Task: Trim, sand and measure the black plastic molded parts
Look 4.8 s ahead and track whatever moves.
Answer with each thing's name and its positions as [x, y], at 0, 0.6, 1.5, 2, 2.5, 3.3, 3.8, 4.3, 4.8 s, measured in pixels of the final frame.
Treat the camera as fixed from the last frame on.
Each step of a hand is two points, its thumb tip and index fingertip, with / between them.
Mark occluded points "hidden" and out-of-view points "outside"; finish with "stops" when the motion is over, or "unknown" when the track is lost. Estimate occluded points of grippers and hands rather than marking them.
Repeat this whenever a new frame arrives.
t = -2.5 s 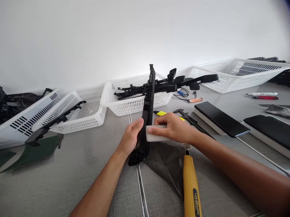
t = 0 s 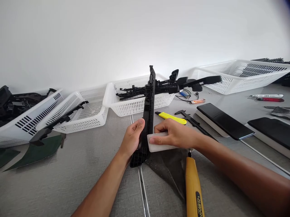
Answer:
long black plastic molded part: [148, 116] [148, 113] [146, 107] [145, 106] [144, 106] [148, 106] [150, 107] [150, 107] [146, 107]
white and gray sanding block: [160, 142] [160, 137] [162, 136] [160, 136] [160, 137] [161, 128] [159, 131] [162, 127] [162, 134]
left hand: [146, 119]/[141, 132] [149, 119]/[148, 129] [153, 121]/[150, 117] [149, 123]/[150, 122] [147, 124]/[150, 123] [149, 125]/[154, 121] [151, 128]/[154, 122] [150, 126]/[155, 121] [149, 124]/[152, 122]
right hand: [147, 140]/[166, 138] [148, 135]/[167, 134] [148, 134]/[167, 134] [146, 133]/[164, 134] [147, 136]/[165, 136] [148, 124]/[165, 131] [148, 124]/[166, 130] [150, 122]/[165, 129] [149, 131]/[167, 131]

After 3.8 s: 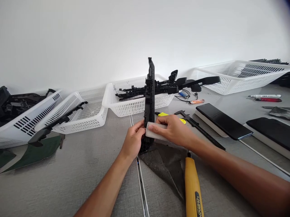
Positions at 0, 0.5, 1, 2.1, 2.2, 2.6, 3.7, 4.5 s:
long black plastic molded part: [150, 107] [149, 107] [146, 107] [141, 104] [141, 105] [143, 104] [141, 103] [139, 103]
white and gray sanding block: [158, 131] [161, 127] [161, 134] [154, 130] [153, 130] [154, 126] [156, 131] [157, 132]
left hand: [150, 128]/[154, 123] [150, 126]/[155, 121] [148, 124]/[151, 123] [144, 123]/[144, 124] [144, 124]/[144, 124] [146, 125]/[149, 125] [143, 122]/[145, 121] [142, 121]/[142, 120]
right hand: [148, 124]/[165, 130] [149, 122]/[165, 129] [148, 131]/[167, 132] [146, 138]/[149, 128] [148, 137]/[148, 129] [152, 132]/[146, 127] [157, 137]/[151, 132] [156, 139]/[150, 133]

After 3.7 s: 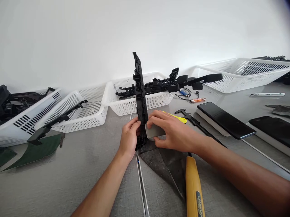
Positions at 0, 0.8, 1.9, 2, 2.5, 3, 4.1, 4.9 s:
long black plastic molded part: [141, 102] [139, 102] [135, 103] [135, 103] [140, 98] [141, 98] stops
white and gray sanding block: [156, 130] [156, 130] [155, 133] [156, 129] [154, 127] [154, 131] [151, 137] [153, 130]
left hand: [143, 120]/[144, 120] [142, 120]/[141, 119] [139, 118]/[139, 121] [139, 118]/[139, 121] [141, 121]/[147, 117] [141, 123]/[145, 117] [140, 115]/[147, 119] [139, 114]/[151, 121]
right hand: [157, 135]/[150, 131] [156, 138]/[150, 131] [155, 138]/[144, 130] [155, 136]/[144, 126] [152, 132]/[143, 124] [153, 136]/[140, 129] [151, 142]/[138, 133] [149, 137]/[141, 127]

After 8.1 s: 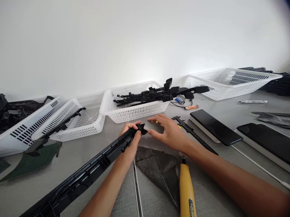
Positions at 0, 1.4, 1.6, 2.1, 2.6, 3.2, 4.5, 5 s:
long black plastic molded part: [96, 167] [125, 116] [124, 117] [126, 114] [131, 114] stops
white and gray sanding block: [154, 128] [146, 152] [149, 147] [152, 139] [150, 141] [151, 147] [147, 155] [151, 146]
left hand: [141, 129]/[137, 130] [134, 123]/[138, 132] [133, 122]/[138, 134] [139, 124]/[141, 133] [141, 124]/[142, 136] [140, 124]/[138, 137] [136, 124]/[140, 134] [135, 125]/[140, 134]
right hand: [149, 130]/[147, 123] [146, 159]/[136, 147] [148, 155]/[137, 143] [146, 140]/[144, 143] [142, 136]/[145, 138] [143, 146]/[143, 141] [136, 157]/[145, 148] [141, 144]/[148, 139]

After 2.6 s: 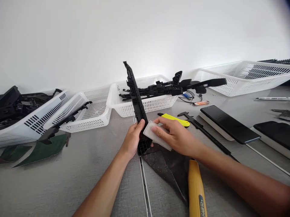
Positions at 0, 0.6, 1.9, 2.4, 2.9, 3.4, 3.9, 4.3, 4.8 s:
white and gray sanding block: [157, 135] [158, 141] [155, 149] [158, 140] [159, 138] [160, 139] [160, 133] stops
left hand: [148, 118]/[148, 130] [148, 117]/[144, 131] [142, 118]/[146, 128] [142, 118]/[146, 128] [144, 119]/[151, 127] [145, 119]/[146, 130] [145, 120]/[149, 130] [146, 120]/[151, 130] [143, 121]/[142, 135]
right hand: [150, 130]/[151, 132] [150, 140]/[150, 135] [144, 149]/[151, 142] [148, 137]/[155, 133] [150, 138]/[158, 135] [151, 136]/[159, 134] [152, 129]/[158, 128] [151, 130]/[158, 130] [151, 130]/[156, 132]

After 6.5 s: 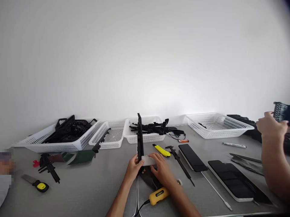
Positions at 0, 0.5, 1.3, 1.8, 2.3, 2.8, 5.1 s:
long black plastic molded part: [140, 142] [141, 147] [144, 150] [144, 149] [140, 147] [139, 148] [133, 149]
white and gray sanding block: [149, 160] [152, 159] [152, 165] [152, 165] [151, 169] [148, 172] [160, 157]
left hand: [146, 159]/[143, 155] [141, 160]/[142, 156] [141, 163]/[143, 159] [143, 162]/[147, 158] [141, 160]/[141, 156] [141, 160]/[139, 157] [131, 154]/[141, 155]
right hand: [153, 166]/[147, 158] [155, 166]/[150, 157] [153, 162]/[156, 169] [153, 161]/[155, 167] [152, 164]/[154, 170] [149, 165]/[151, 172] unknown

